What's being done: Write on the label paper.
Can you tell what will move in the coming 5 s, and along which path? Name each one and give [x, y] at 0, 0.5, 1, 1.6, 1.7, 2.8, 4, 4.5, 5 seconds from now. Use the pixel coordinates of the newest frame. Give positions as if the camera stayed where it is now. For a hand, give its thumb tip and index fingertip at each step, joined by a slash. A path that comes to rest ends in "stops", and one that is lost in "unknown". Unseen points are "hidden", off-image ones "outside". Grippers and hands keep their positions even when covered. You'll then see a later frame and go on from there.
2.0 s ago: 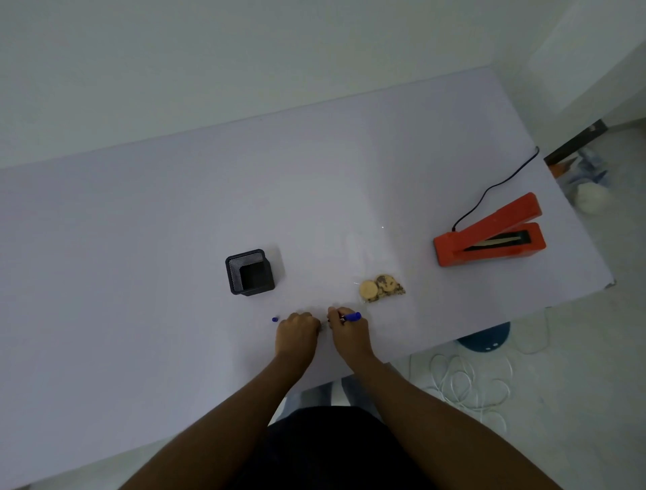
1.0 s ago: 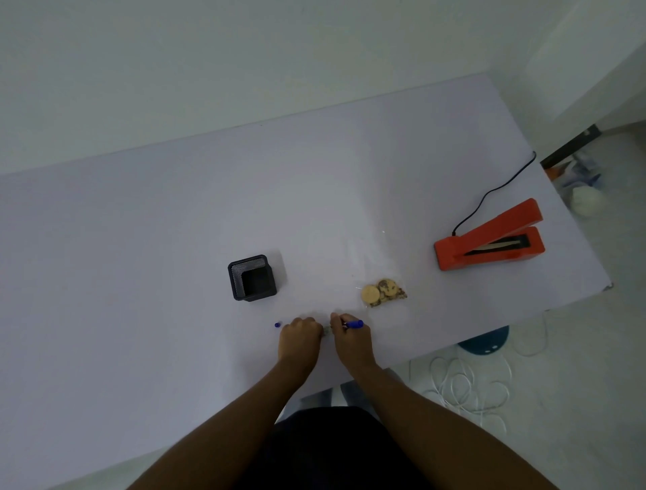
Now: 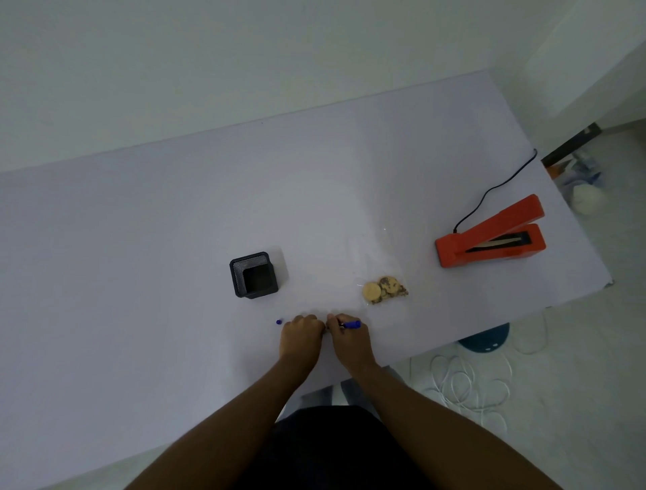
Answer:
blue marker pen: [345, 325] [347, 325] [345, 325] [349, 324] [347, 324] [330, 321] [324, 242] [244, 239] [243, 276]
small blue pen cap: [279, 321] [279, 321] [279, 321] [279, 321] [279, 321] [286, 331] [278, 275] [206, 247] [212, 212]
left hand: [321, 329]/[320, 331] [321, 329]/[320, 330] [321, 328]/[320, 329] [321, 328]/[320, 331] [320, 329]/[321, 330] [292, 334]/[277, 327] [266, 275]/[278, 283] [196, 237]/[197, 256] [233, 263]/[223, 275]
right hand: [332, 317]/[331, 334] [333, 317]/[332, 334] [331, 318]/[329, 334] [332, 314]/[330, 327] [329, 313]/[326, 325] [309, 313]/[305, 321] [306, 222]/[288, 261] [271, 233]/[263, 253] [270, 280]/[274, 279]

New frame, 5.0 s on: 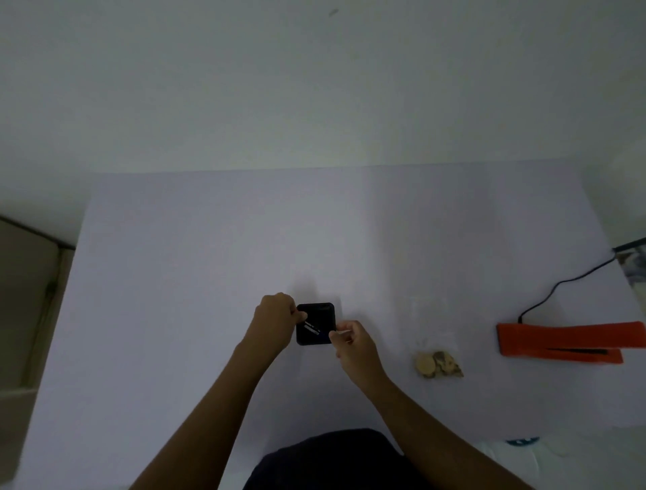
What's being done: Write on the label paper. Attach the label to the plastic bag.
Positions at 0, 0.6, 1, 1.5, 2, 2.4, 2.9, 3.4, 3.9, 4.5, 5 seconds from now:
blue marker pen: [310, 326] [309, 239] stops
small blue pen cap: [302, 262] [299, 228] stops
black mesh pen holder: [316, 323] [311, 266] [314, 240] stops
small white paper label: [376, 392] [376, 392] [376, 392] [376, 392] hidden hidden hidden [403, 397] [429, 355] [427, 340] [425, 338]
left hand: [303, 310]/[290, 319] [310, 267]/[303, 263] [320, 243]/[301, 239] [374, 344]/[368, 346] [386, 387]/[384, 385] [384, 390]/[385, 386] [390, 391]/[385, 383] [395, 381]/[399, 374] [427, 355]/[427, 352] [424, 347]/[418, 340] [425, 342]/[417, 340]
right hand: [332, 334]/[335, 332] [328, 276]/[326, 280] [341, 257]/[334, 249] [397, 352]/[388, 350] [408, 395]/[400, 384] [404, 401]/[392, 386] [409, 402]/[395, 387] [401, 404]/[403, 377] [430, 360]/[431, 355] [432, 337]/[435, 342] [427, 337]/[433, 344]

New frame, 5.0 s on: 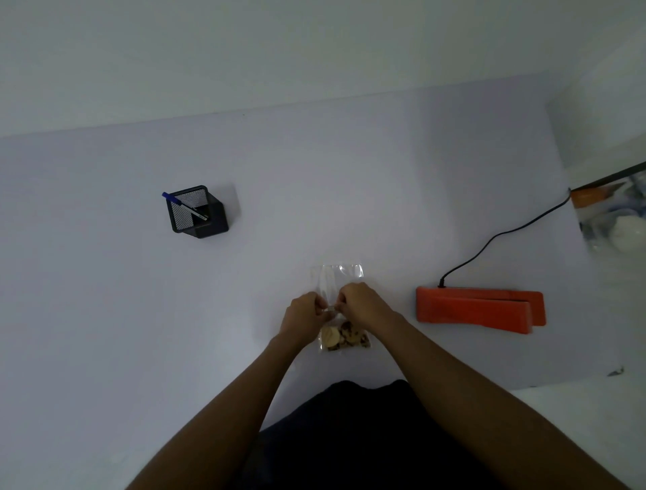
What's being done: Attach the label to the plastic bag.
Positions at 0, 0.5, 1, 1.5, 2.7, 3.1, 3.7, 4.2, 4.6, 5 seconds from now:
small white paper label: [333, 308] [334, 307] [340, 307] [339, 308] [338, 308] [331, 305] [308, 215] stops
clear plastic bag of biscuits: [342, 316] [342, 316] [342, 316] [342, 317] [344, 317] [334, 315] [310, 223] stops
left hand: [333, 313]/[324, 311] [327, 305]/[323, 310] [329, 305]/[322, 310] [324, 307]/[319, 311] [321, 303]/[316, 302] [321, 331]/[320, 337] [301, 265]/[291, 251] [330, 288]/[320, 272] [436, 316]/[420, 318] [486, 314]/[446, 296]
right hand: [338, 306]/[344, 313] [331, 307]/[345, 310] [349, 306]/[363, 307] [346, 304]/[361, 303] [360, 298]/[365, 297] [362, 331]/[364, 325] [331, 258]/[340, 231] [350, 305]/[354, 287] [486, 355]/[478, 356] [521, 334]/[546, 315]

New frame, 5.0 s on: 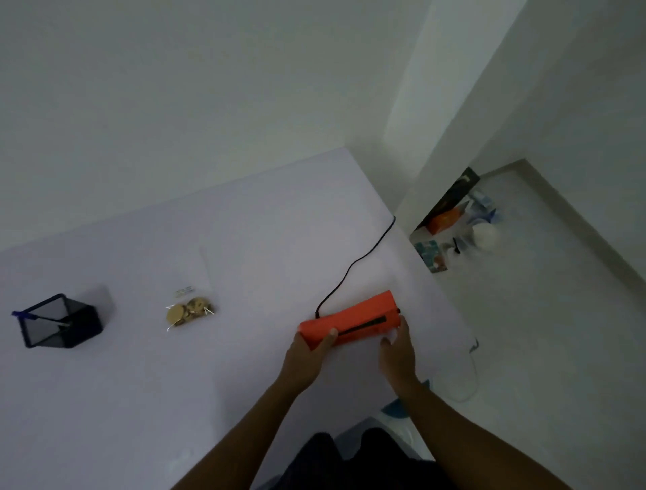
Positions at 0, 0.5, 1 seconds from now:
orange heat sealer: [350, 320] [310, 264] [298, 238]
left hand: [335, 330]/[314, 327] [299, 266]/[270, 279] [286, 233]/[259, 251]
right hand: [386, 339]/[401, 317] [354, 278]/[355, 252] [343, 251]/[337, 229]

